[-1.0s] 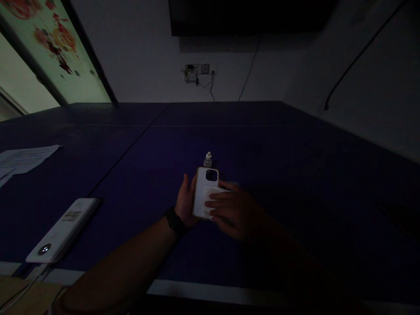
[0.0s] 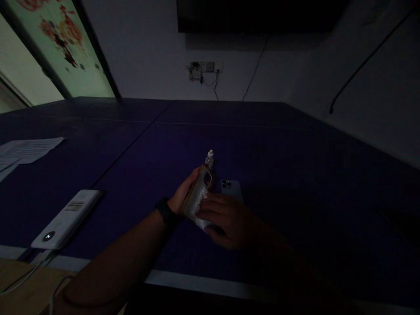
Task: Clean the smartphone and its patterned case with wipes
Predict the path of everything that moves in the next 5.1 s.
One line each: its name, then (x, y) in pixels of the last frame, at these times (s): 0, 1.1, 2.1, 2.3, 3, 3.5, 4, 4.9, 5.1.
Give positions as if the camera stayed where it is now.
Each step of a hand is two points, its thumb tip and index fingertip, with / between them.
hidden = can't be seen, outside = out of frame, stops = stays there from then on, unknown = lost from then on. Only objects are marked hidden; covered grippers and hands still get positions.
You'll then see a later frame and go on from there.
patterned phone case: (197, 192) (196, 196) (196, 180) (193, 180) (194, 182) (193, 181) (188, 178) stops
white wipe: (203, 210) (212, 189) (208, 187) (207, 185) (207, 188) (210, 187) (207, 195) (202, 195) (200, 201)
left hand: (199, 171)/(208, 167) (202, 174)/(211, 169) (185, 166)/(193, 154) (180, 168)/(188, 155) (182, 182)/(188, 160) (179, 181)/(187, 161) (173, 171)/(183, 157) (172, 172)/(183, 160) (175, 173)/(184, 162)
right hand: (207, 224)/(196, 216) (213, 206)/(205, 198) (210, 210)/(200, 202) (209, 204)/(200, 201) (209, 203)/(200, 198) (201, 208)/(195, 209) (212, 197)/(204, 195) (206, 202)/(196, 201) (203, 206)/(194, 206)

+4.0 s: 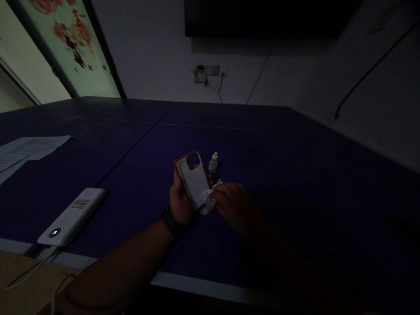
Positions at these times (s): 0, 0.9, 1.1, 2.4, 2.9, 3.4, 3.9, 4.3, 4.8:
patterned phone case: (194, 180) (193, 179) (195, 181) (194, 181) (196, 182) (198, 182) (201, 184) (200, 183) (199, 181)
white wipe: (211, 198) (206, 198) (204, 204) (209, 194) (206, 201) (211, 195) (208, 201) (210, 198) (204, 195)
left hand: (180, 173)/(188, 160) (179, 174)/(189, 162) (181, 175)/(190, 164) (182, 174)/(194, 167) (186, 176)/(196, 168) (187, 177)/(198, 169) (191, 181)/(201, 172) (190, 181)/(201, 172) (189, 173)/(198, 168)
right hand: (216, 200)/(208, 198) (210, 205)/(201, 203) (207, 209)/(198, 209) (207, 206)/(199, 208) (205, 209)/(198, 212) (209, 204)/(200, 207) (207, 209)/(199, 215) (208, 206)/(199, 210) (209, 202)/(203, 201)

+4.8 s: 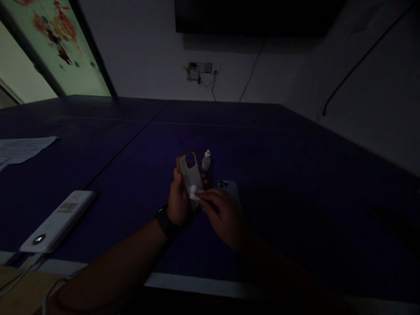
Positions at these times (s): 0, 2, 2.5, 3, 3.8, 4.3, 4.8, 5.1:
patterned phone case: (190, 179) (192, 205) (194, 205) (192, 206) (193, 208) (193, 208) (194, 210) (194, 212)
white wipe: (196, 192) (212, 184) (213, 187) (207, 190) (207, 195) (211, 188) (207, 200) (206, 201)
left hand: (180, 171)/(190, 166) (202, 183)/(211, 175) (202, 182)/(212, 174) (201, 182)/(210, 173) (203, 185)/(211, 176) stops
right hand: (201, 200)/(195, 199) (212, 192)/(208, 194) (210, 195)/(208, 198) (209, 195)/(207, 201) (207, 200)/(204, 204) (208, 198)/(206, 202) (207, 202)/(205, 205) (206, 204)/(204, 207)

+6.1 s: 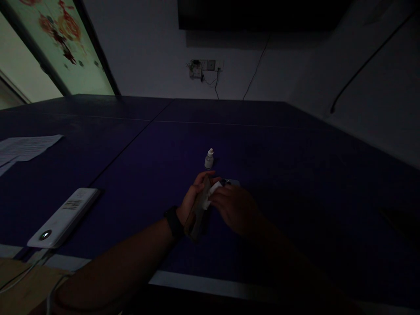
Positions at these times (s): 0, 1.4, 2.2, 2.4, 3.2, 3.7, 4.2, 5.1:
patterned phone case: (198, 208) (195, 203) (192, 198) (192, 200) (197, 202) (198, 203) (193, 198) (217, 203)
white wipe: (212, 193) (200, 209) (203, 203) (201, 204) (203, 207) (198, 220) (201, 218) (236, 184)
left hand: (205, 184)/(213, 175) (201, 180)/(204, 171) (192, 171)/(188, 170) (186, 167)/(188, 173) (188, 182)/(195, 185) (189, 181)/(197, 184) (178, 168)/(187, 172) (207, 189)/(231, 207)
right hand: (210, 201)/(209, 206) (200, 220)/(199, 225) (203, 215)/(203, 218) (202, 214)/(200, 217) (202, 218)/(200, 222) (200, 227)/(199, 232) (201, 233)/(205, 226) (240, 177)/(233, 185)

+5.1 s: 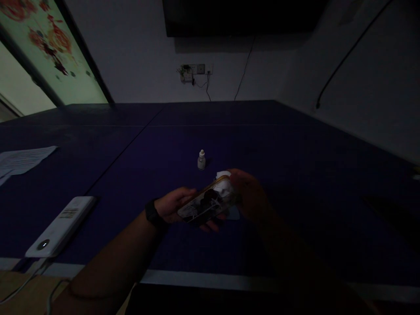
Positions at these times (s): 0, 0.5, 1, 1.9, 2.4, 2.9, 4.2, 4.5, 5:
white wipe: (224, 181) (222, 182) (226, 177) (202, 179) (211, 176) (208, 180) (205, 183) (209, 179) (218, 174)
left hand: (197, 188)/(221, 203) (201, 194)/(222, 210) (201, 180)/(225, 210) (200, 179)/(224, 198) (197, 178)/(225, 198) (196, 176)/(223, 199) (194, 175)/(224, 191) (195, 176)/(225, 196) (194, 175)/(222, 199)
right hand: (225, 174)/(222, 182) (221, 179)/(220, 185) (231, 167)/(225, 175) (213, 187)/(197, 178) (214, 184)/(207, 178) (211, 185)/(211, 186) (210, 186)/(209, 188) (212, 185)/(210, 187) (216, 182)/(213, 184)

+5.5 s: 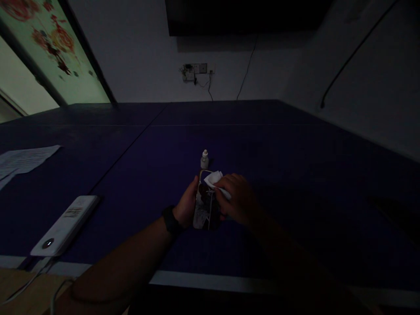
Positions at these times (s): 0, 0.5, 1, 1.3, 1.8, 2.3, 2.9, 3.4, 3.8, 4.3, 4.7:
patterned phone case: (207, 200) (210, 202) (203, 195) (201, 192) (202, 194) (202, 193) (201, 193) (203, 194) stops
white wipe: (215, 180) (200, 186) (201, 176) (200, 175) (200, 176) (193, 185) (200, 177) (194, 189) (200, 189) (206, 181) (204, 182)
left hand: (198, 176)/(227, 192) (197, 177)/(219, 184) (186, 173)/(212, 173) (185, 173)/(210, 172) (187, 172)/(212, 173) stops
right hand: (218, 186)/(215, 188) (208, 196)/(198, 191) (201, 205)/(194, 181) (198, 208)/(195, 181) (197, 211)/(195, 181) (196, 217)/(191, 186) (199, 212)/(195, 182) (199, 219)/(189, 192) (202, 213)/(191, 192) (205, 203)/(197, 186) (204, 205)/(194, 189)

